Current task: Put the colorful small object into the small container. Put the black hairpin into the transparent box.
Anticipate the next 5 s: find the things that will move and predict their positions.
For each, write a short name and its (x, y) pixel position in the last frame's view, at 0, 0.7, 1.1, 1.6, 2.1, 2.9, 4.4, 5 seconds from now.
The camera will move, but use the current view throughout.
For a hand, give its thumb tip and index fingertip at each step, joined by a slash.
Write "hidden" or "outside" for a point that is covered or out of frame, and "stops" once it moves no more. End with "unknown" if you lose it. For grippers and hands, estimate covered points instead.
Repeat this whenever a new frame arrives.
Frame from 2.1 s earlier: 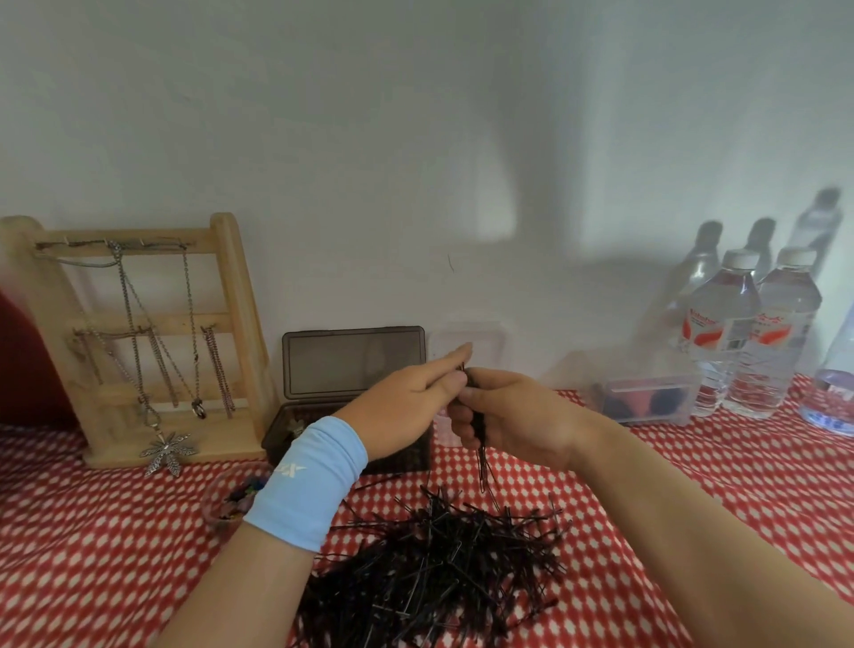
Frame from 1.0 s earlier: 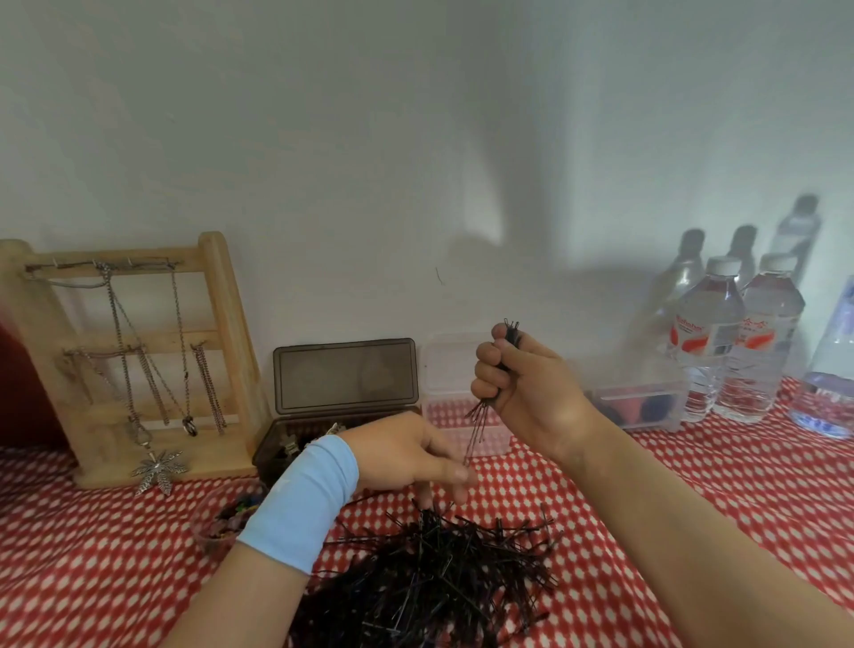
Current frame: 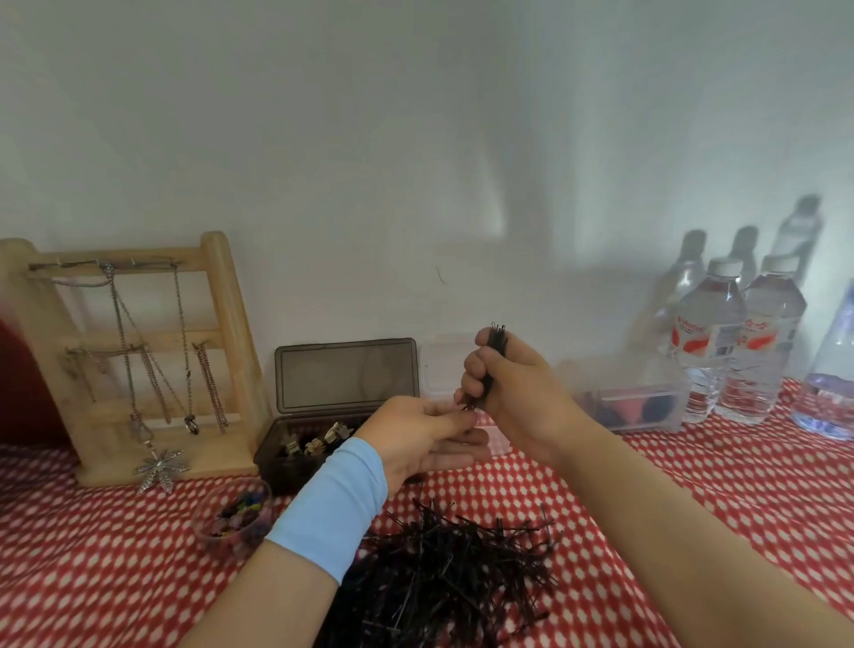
bunch of black hairpins: (488, 365) (494, 361) (451, 367) (470, 441) stops
left hand: (478, 416)/(480, 422) (472, 401)/(504, 404) (403, 364)/(417, 354) (427, 391)/(447, 381) (455, 415)/(466, 411) (412, 536)/(420, 501) (395, 532)/(397, 520) (377, 549)/(383, 531)
right hand: (478, 353)/(470, 343) (483, 348)/(471, 339) (457, 374)/(436, 382) (477, 384)/(451, 377) (470, 399)/(456, 405) (432, 596)/(447, 540) (432, 587)/(398, 527) (409, 544)/(397, 525)

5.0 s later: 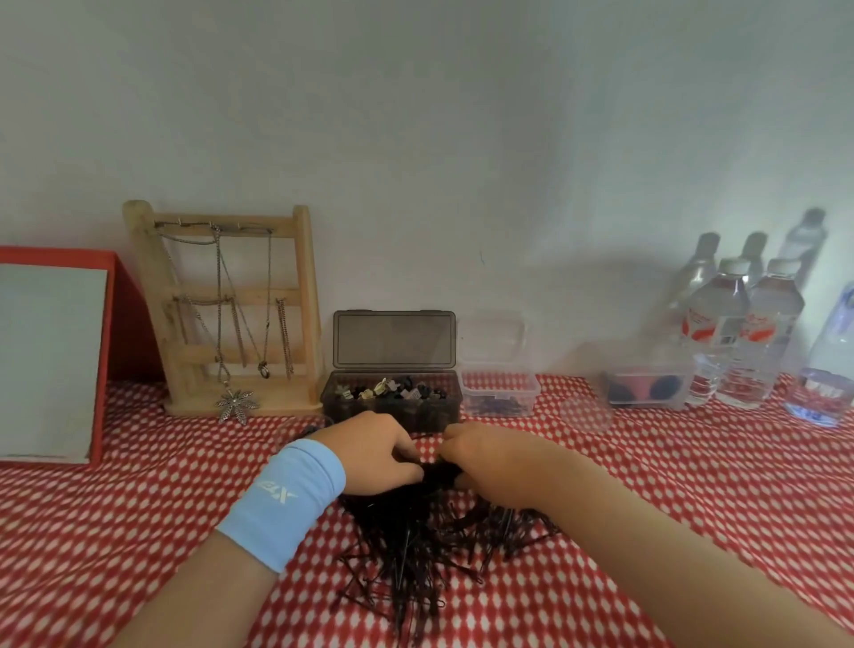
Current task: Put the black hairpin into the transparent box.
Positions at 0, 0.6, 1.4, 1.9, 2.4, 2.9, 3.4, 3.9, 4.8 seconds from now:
bunch of black hairpins: (442, 473) (474, 437) (460, 426) (455, 440) (466, 441) (470, 444) (481, 440) (495, 411) (495, 374)
left hand: (429, 469)/(429, 460) (406, 462)/(414, 458) (443, 389)/(452, 371) (447, 418)/(449, 376) (454, 404)/(477, 365) (455, 413)/(474, 379) (459, 408)/(486, 383) (468, 403)/(468, 349) (448, 373)/(496, 394)
right hand: (452, 471)/(440, 458) (468, 442)/(472, 451) (448, 435)/(435, 444) (443, 427)/(413, 432) (449, 446)/(439, 449) (452, 446)/(446, 452) (460, 438)/(456, 439) (475, 400)/(467, 397) (486, 367)/(472, 365)

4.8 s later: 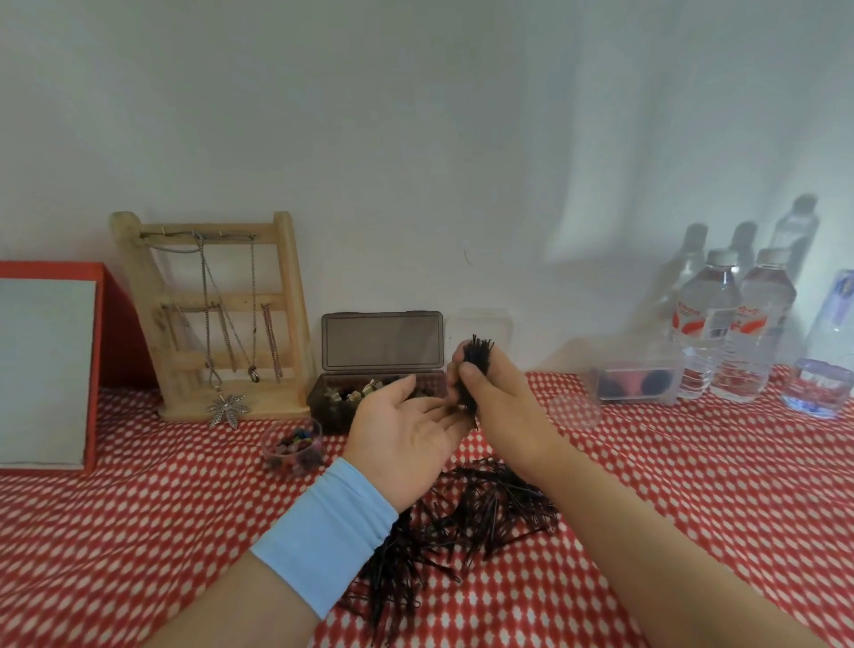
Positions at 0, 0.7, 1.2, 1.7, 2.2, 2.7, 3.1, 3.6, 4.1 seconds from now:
bunch of black hairpins: (472, 373) (471, 374) (495, 402) hidden hidden hidden hidden hidden hidden
left hand: (425, 373)/(475, 393) (443, 349)/(460, 337) (490, 407)/(468, 411) (476, 383)/(481, 387) (427, 452)/(436, 437) (420, 461)/(432, 450) (472, 490)/(461, 431) (488, 521)/(478, 450) (478, 504)/(468, 461)
right hand: (464, 366)/(449, 365) (471, 380)/(463, 369) (505, 382)/(493, 394) (513, 382)/(497, 395) (486, 447)/(467, 449) (459, 435)/(443, 437) (470, 467)/(457, 446) (490, 528)/(469, 477) (492, 500)/(476, 472)

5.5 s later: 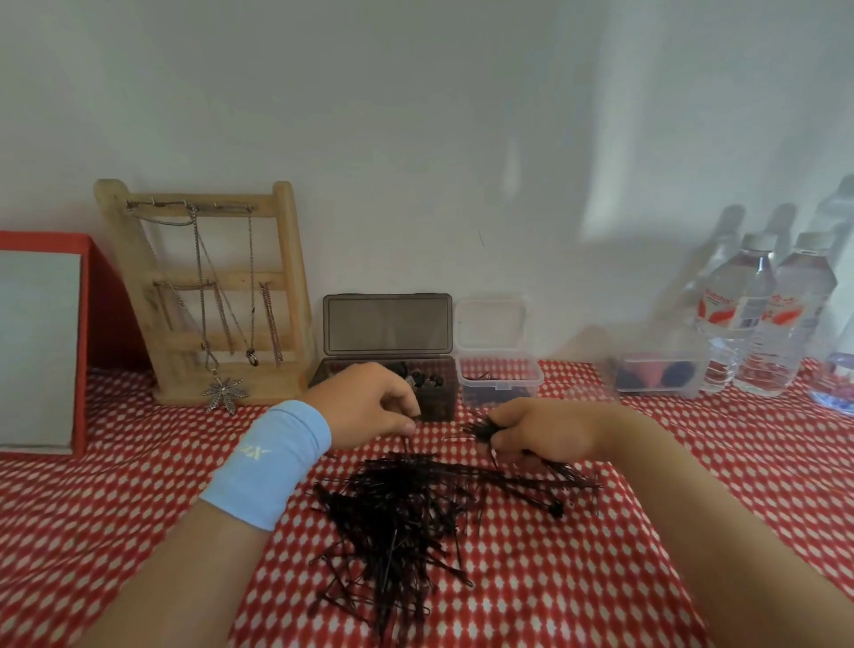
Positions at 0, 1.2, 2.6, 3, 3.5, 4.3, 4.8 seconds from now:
bunch of black hairpins: (504, 440) (452, 401) (468, 338) (481, 359) (485, 362) (496, 380) (506, 394)
left hand: (420, 425)/(423, 421) (440, 371)/(465, 351) (418, 339)/(455, 368) (462, 327)/(480, 309) (464, 334)/(473, 318) (505, 391)/(508, 390) (523, 481)/(527, 474)
right hand: (493, 442)/(496, 455) (425, 390)/(417, 396) (455, 330)/(445, 334) (462, 353)/(455, 366) (486, 369)/(477, 361) (558, 405)/(523, 415) (576, 488)/(550, 467)

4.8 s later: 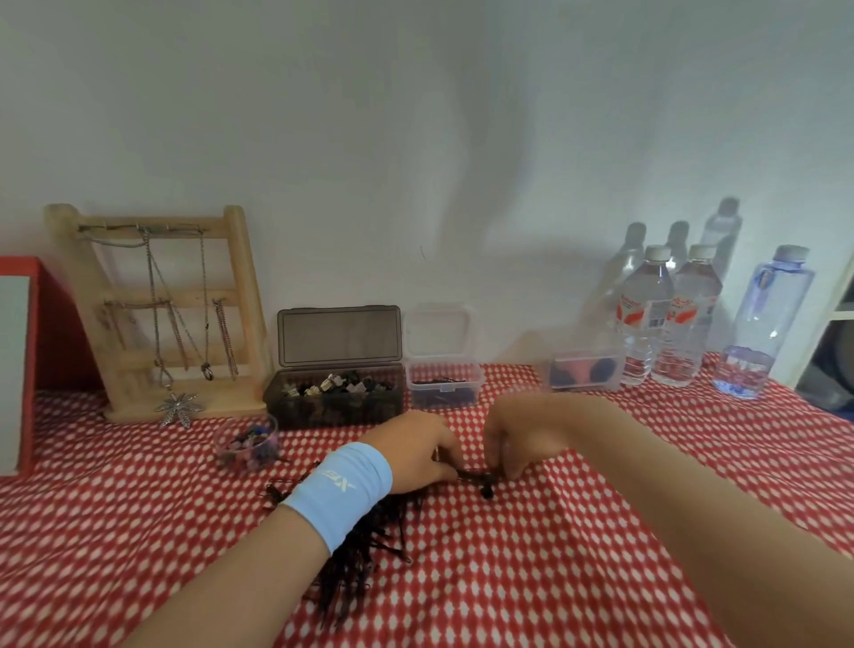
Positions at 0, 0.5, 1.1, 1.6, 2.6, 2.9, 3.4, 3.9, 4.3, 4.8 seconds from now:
bunch of black hairpins: hidden hidden hidden hidden hidden hidden hidden hidden (396, 467) (378, 471)
small dark hair clip: (487, 492) (491, 494) (264, 404) hidden hidden hidden hidden hidden hidden hidden
left hand: (460, 470)/(465, 464) (453, 469)/(460, 457) (264, 413)/(265, 402) (303, 462)/(334, 433) (248, 449)/(247, 389) (316, 434)/(324, 414) (433, 478)/(427, 448) (414, 476)/(419, 412) (392, 488)/(382, 456) (361, 497)/(355, 442)
right hand: (507, 473)/(486, 457) (486, 490)/(487, 483) (269, 400)/(270, 403) (342, 446)/(327, 449) (288, 451)/(293, 454) (356, 438)/(362, 443) (493, 477)/(468, 463) (442, 439)/(418, 434) (402, 503)/(375, 455) (385, 484)/(376, 461)

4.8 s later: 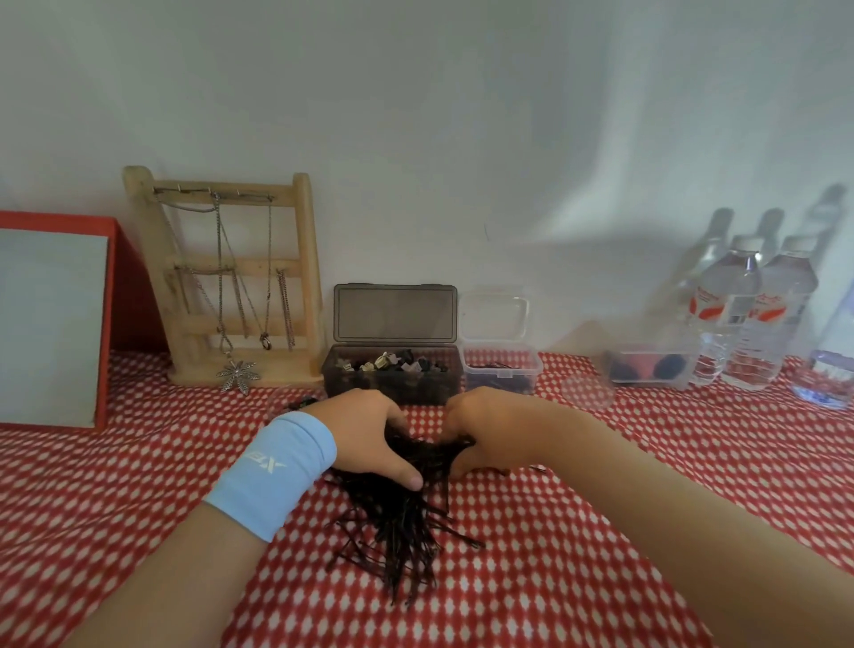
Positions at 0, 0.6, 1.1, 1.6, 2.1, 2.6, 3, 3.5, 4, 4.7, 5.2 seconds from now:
bunch of black hairpins: (438, 453) (436, 437) (480, 416) (486, 417) (491, 406) (490, 400) (487, 406) (489, 395) (495, 400) (487, 380) (476, 332)
left hand: (423, 477)/(412, 421) (429, 463)/(417, 408) (442, 383)/(453, 374) (436, 401)/(441, 398) (475, 394)/(459, 412) (438, 353)/(457, 369) (457, 375)/(482, 369) (468, 360)/(482, 328) (480, 357)/(511, 333) (466, 349)/(495, 334) (473, 287)/(491, 268)
right hand: (445, 466)/(434, 443) (456, 439)/(433, 429) (471, 410)/(468, 428) (470, 416)/(474, 436) (473, 390)/(459, 402) (470, 395)/(463, 407) (471, 408)/(467, 416) (467, 381)/(462, 401) (469, 381)/(470, 404) (464, 377)/(454, 383) (452, 316)/(443, 316)

